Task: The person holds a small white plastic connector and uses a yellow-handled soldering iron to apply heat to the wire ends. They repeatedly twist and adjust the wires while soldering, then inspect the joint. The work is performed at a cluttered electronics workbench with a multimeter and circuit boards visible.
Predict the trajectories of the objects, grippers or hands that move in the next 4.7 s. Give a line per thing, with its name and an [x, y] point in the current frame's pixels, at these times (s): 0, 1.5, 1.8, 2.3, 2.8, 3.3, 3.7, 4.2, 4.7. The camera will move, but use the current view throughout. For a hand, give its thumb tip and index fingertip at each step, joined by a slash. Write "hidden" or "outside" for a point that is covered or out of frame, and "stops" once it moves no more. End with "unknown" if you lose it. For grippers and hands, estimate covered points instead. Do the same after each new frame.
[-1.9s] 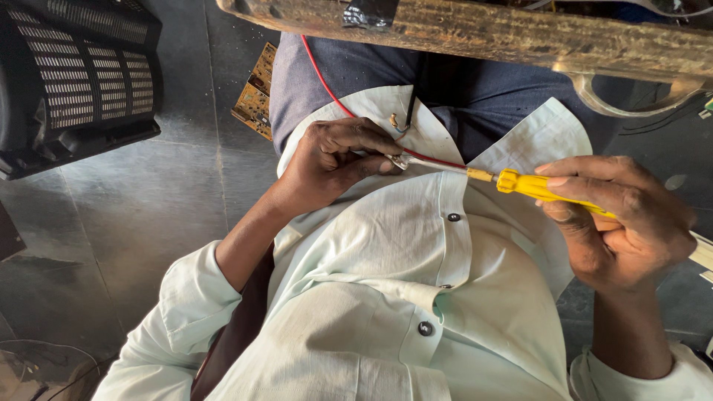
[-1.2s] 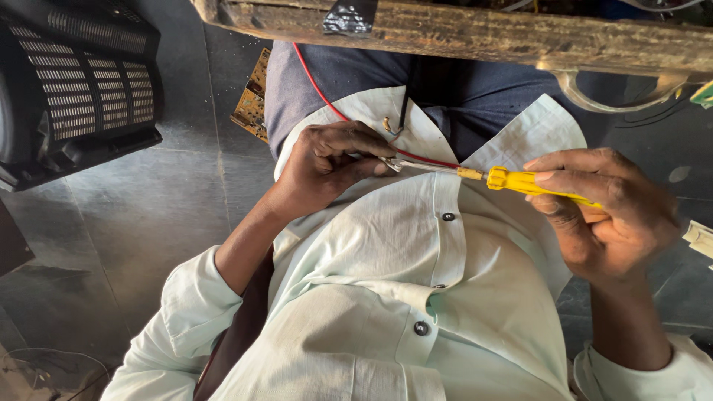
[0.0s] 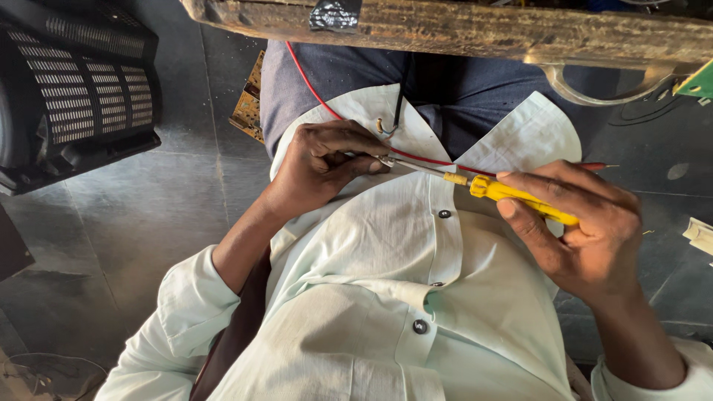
right hand: [503, 199]/[509, 171] [493, 210]/[495, 180] [497, 201]/[498, 176] [512, 177]/[524, 214] [474, 208]/[485, 178] [476, 197]/[477, 176] [505, 232]/[472, 194] [475, 209]/[461, 183] [473, 217]/[463, 191]

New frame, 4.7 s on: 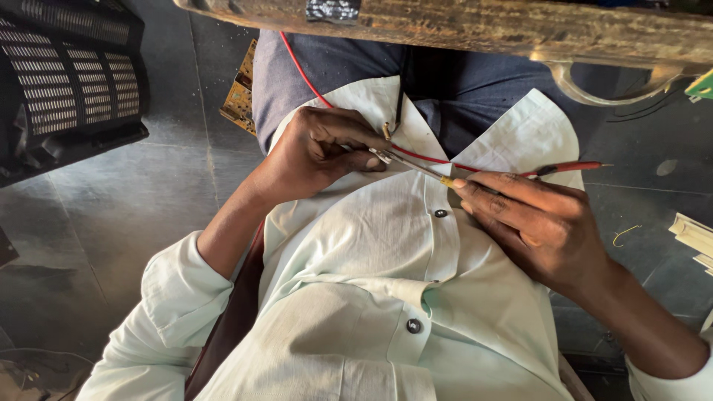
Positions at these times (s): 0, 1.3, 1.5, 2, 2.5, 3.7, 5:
right hand: [471, 213]/[461, 188] [469, 207]/[463, 180] [471, 210]/[464, 180] [468, 207]/[457, 174] [512, 223]/[464, 186] [475, 193]/[461, 183] [475, 222]/[463, 186]

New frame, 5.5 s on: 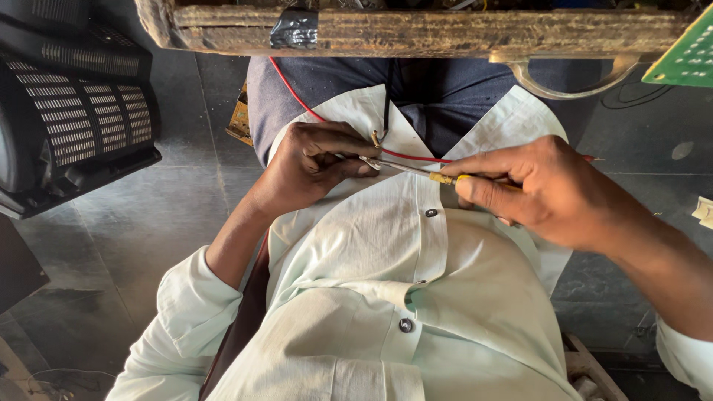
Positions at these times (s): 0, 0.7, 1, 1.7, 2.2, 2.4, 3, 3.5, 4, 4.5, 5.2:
right hand: [467, 195]/[450, 176] [462, 205]/[454, 175] [464, 209]/[454, 193] [460, 210]/[438, 189] [457, 194]/[445, 174] [459, 196]/[445, 173] [462, 214]/[437, 186] [457, 198]/[445, 177] [453, 168]/[435, 169] [460, 168]/[442, 177] [454, 214]/[439, 184]

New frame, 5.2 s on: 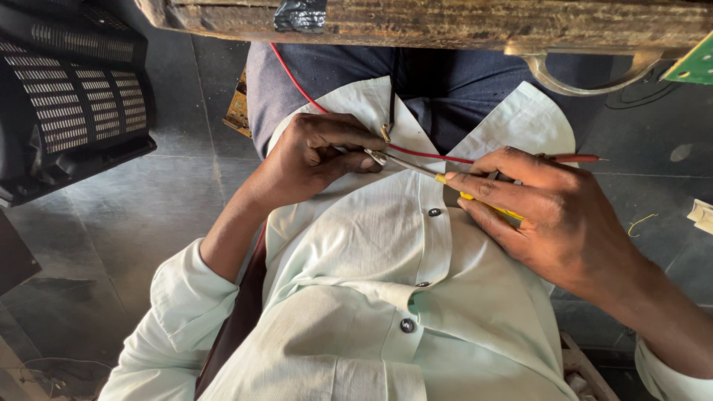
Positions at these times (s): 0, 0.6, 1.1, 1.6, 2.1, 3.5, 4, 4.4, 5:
yellow-handled tester screwdriver: [466, 192] [463, 192] [463, 182] [481, 187] [469, 194] [459, 188] stops
small white connector with metal pins: [375, 157] [374, 157] [372, 157] [376, 159] [376, 156] [371, 145] [369, 139] stops
left hand: [367, 161]/[386, 145] [361, 159]/[383, 146] [365, 160]/[382, 147] [367, 164]/[384, 150] [366, 159]/[382, 135] [360, 149]/[367, 132] [358, 141]/[362, 130] stops
right hand: [463, 213]/[449, 182] [461, 213]/[445, 180] [469, 179]/[450, 171] [481, 205]/[469, 175] [478, 222]/[461, 190] [493, 229]/[449, 179] [489, 226]/[446, 178] [476, 223]/[449, 183] [456, 206]/[442, 168]

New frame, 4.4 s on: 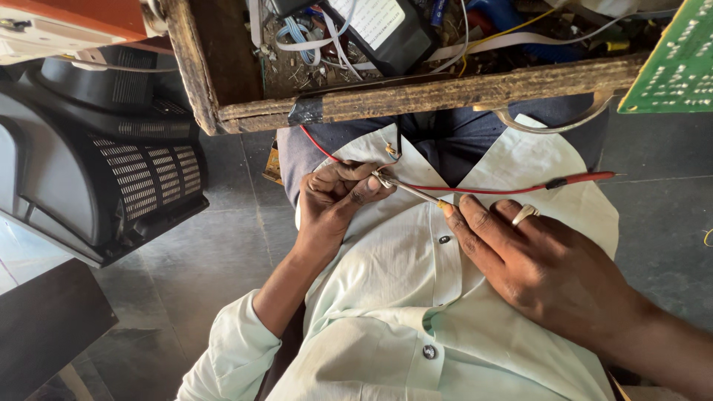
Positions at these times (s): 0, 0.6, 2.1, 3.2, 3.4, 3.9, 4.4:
yellow-handled tester screwdriver: [463, 218] [464, 217] [472, 218] [462, 216] [463, 214] [464, 210] [473, 207]
right hand: [489, 251]/[458, 216] [469, 236]/[451, 202] [478, 236]/[465, 212] [478, 246]/[455, 210] [466, 238]/[450, 208] [466, 227]/[450, 199] [482, 213]/[463, 202]

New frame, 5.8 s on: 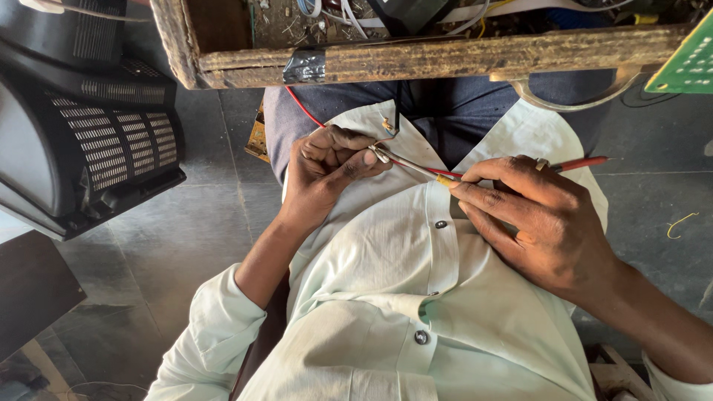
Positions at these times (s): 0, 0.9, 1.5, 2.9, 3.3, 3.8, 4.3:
yellow-handled tester screwdriver: [465, 190] [464, 193] [467, 195] [397, 154] [394, 150] [397, 162] [399, 155]
small white connector with metal pins: [380, 153] [380, 158] [379, 163] [371, 176] [357, 157] [367, 173] [371, 182]
left hand: [370, 156]/[372, 147] [372, 160]/[362, 169] [370, 168]/[372, 157] [369, 174]/[369, 170] [344, 153]/[351, 145] [374, 182]/[371, 155] [350, 146]/[365, 154]
right hand: [466, 208]/[455, 186] [461, 206]/[450, 181] [468, 212]/[454, 191] [375, 174]/[384, 161] [371, 170]/[375, 151] [380, 180]/[390, 160] [382, 171]/[393, 167]

